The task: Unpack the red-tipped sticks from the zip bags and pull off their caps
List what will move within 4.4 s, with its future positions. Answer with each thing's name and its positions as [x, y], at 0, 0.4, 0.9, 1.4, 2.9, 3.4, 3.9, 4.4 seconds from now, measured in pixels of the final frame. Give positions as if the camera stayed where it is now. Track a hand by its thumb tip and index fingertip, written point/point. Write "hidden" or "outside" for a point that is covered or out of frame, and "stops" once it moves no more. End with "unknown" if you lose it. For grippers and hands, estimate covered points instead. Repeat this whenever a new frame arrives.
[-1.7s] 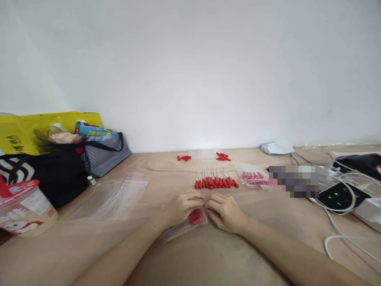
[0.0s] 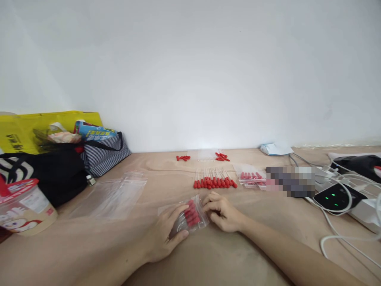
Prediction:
bunch of red-tipped sticks: [189, 217] [191, 215] [191, 214] [192, 215] [191, 199] [188, 180] stops
small bunch of red-tipped sticks: [190, 220] [193, 217] [190, 215] [191, 214] hidden [190, 210] stops
left hand: [186, 232]/[191, 206] [189, 225]/[195, 204] [189, 226]/[194, 205] [189, 227]/[195, 205] [194, 188]/[193, 192] [193, 175]/[192, 180] [191, 178]/[187, 181] [187, 212]/[189, 199]
right hand: [210, 215]/[201, 219] [200, 222]/[197, 213] [200, 229]/[200, 216] [201, 227]/[201, 220] [201, 212]/[195, 203] [204, 210]/[203, 213] [202, 210]/[199, 213] [200, 219]/[199, 212]

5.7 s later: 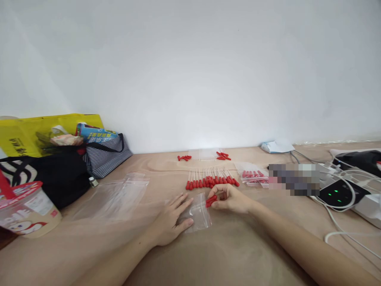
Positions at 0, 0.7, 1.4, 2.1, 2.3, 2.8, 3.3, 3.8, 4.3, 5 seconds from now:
clear zip bag: [192, 216] [191, 213] [182, 214] [131, 201] [139, 207] [139, 205] [126, 202] [121, 209] stops
small bunch of red-tipped sticks: [209, 203] [209, 178] hidden hidden hidden hidden hidden hidden hidden hidden
clear zip bag: [252, 173] [252, 173] [252, 173] [252, 173] [252, 173] [252, 172] [251, 172] [251, 161] [201, 222] [193, 227]
bunch of red-tipped sticks: hidden hidden hidden hidden hidden hidden hidden [256, 166] [207, 223] [200, 228]
small bunch of red-tipped sticks: hidden hidden hidden hidden hidden hidden hidden [254, 154] [200, 210] [199, 218]
left hand: [192, 221]/[193, 200] [187, 210]/[192, 202] [174, 202]/[171, 207] [127, 193]/[118, 204] [130, 190]/[121, 192] [140, 197]/[134, 190] [118, 195]/[110, 188] [167, 202]/[166, 193] [197, 216]/[199, 200] [203, 208]/[215, 202]
right hand: [212, 208]/[211, 201] [211, 173]/[204, 169] [199, 184]/[200, 186] [205, 189]/[201, 184] [201, 184]/[201, 182] [237, 178]/[233, 173] [248, 181]/[244, 179] [263, 151]/[262, 154] [207, 199]/[210, 202] [212, 217]/[209, 198]

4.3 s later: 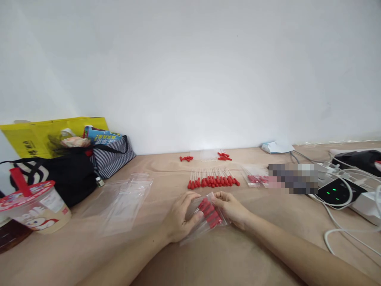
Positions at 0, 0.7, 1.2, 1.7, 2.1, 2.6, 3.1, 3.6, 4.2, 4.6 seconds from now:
clear zip bag: [204, 218] [197, 223] stops
bunch of red-tipped sticks: [210, 220] [203, 225] [200, 226] stops
small bunch of red-tipped sticks: [203, 208] [201, 216] [199, 218] stops
left hand: [199, 213]/[201, 198] [205, 206]/[216, 200] [204, 206]/[208, 208] [203, 206]/[207, 211] [201, 205]/[204, 212] [201, 207]/[204, 211] [206, 207]/[213, 209] [205, 208]/[209, 214] [203, 208]/[207, 215] [207, 210]/[207, 216]
right hand: [209, 197]/[212, 200] [214, 214]/[211, 197] [214, 218]/[211, 215] [217, 217]/[216, 224] [217, 216]/[215, 221] [216, 215]/[214, 218] [215, 215]/[215, 219] [214, 217]/[214, 222] [213, 216]/[212, 220] [214, 213]/[214, 220]

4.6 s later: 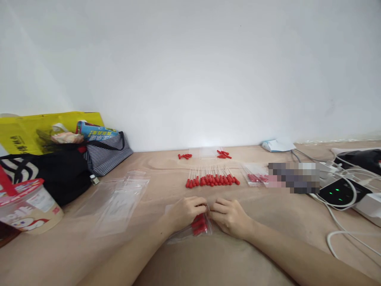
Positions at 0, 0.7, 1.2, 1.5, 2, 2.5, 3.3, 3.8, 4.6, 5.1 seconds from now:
clear zip bag: [191, 226] [193, 218] [193, 218] [193, 218] [191, 217] [191, 217] [192, 218] [193, 217] [188, 221] [188, 221]
bunch of red-tipped sticks: [197, 229] [198, 222] [198, 222] [198, 221] [198, 220] [197, 220] [204, 213] [215, 208] [189, 198] [174, 181]
small bunch of red-tipped sticks: [196, 221] [195, 212] stops
left hand: [205, 210]/[204, 216] [193, 224]/[198, 205] [192, 229]/[198, 205] [192, 228]/[198, 204] [191, 225]/[196, 204] [191, 226]/[197, 205] [191, 226]/[196, 204] [190, 227]/[194, 204] [193, 189]/[196, 195] [185, 177]/[181, 181]
right hand: [212, 213]/[212, 220] [218, 218]/[211, 220] [206, 212]/[199, 207] [205, 212]/[197, 206] [206, 232]/[206, 218] [206, 230]/[206, 216] [208, 219]/[208, 209] [215, 206]/[219, 201] [195, 209]/[188, 207] [219, 205]/[212, 202]

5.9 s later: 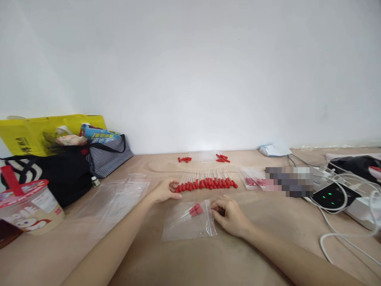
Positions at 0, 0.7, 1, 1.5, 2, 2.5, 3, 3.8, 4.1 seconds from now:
small bunch of red-tipped sticks: [193, 211] [193, 211] [193, 211] [194, 212] [198, 217] [214, 213] [229, 182] [192, 184] hidden
left hand: [182, 197]/[179, 185] [186, 198]/[180, 185] [181, 197]/[176, 189] [191, 227]/[197, 209] [191, 229]/[195, 210] [191, 229]/[194, 211] [188, 229]/[192, 210] [186, 226]/[190, 211] [179, 210]/[180, 204]
right hand: [214, 211]/[213, 215] [211, 213]/[213, 217] [210, 212]/[210, 217] [202, 219]/[200, 210] [202, 225]/[204, 216] [217, 220]/[217, 215] [235, 182]/[233, 179] [194, 189]/[189, 186] [215, 189]/[213, 188]

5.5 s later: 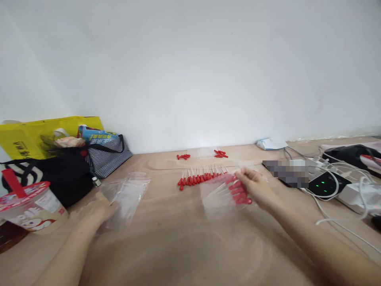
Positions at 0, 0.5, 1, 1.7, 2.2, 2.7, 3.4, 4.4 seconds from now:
zip bag of red-tipped sticks: [226, 195] [206, 222] [203, 220] [201, 220] [201, 221] [200, 220] [198, 223] [198, 229]
left hand: [116, 196]/[107, 200] [204, 236]/[206, 206] [206, 213]/[212, 204] [211, 209]/[215, 214] [211, 210]/[212, 215] [206, 207]/[208, 213] [205, 208]/[209, 210] [209, 215]/[204, 222]
right hand: [235, 170]/[239, 179] [213, 206]/[215, 204] [215, 213]/[220, 205] [214, 213]/[221, 205] [213, 213]/[221, 207] [216, 217]/[210, 219] [214, 213]/[207, 211] [212, 220]/[217, 225]

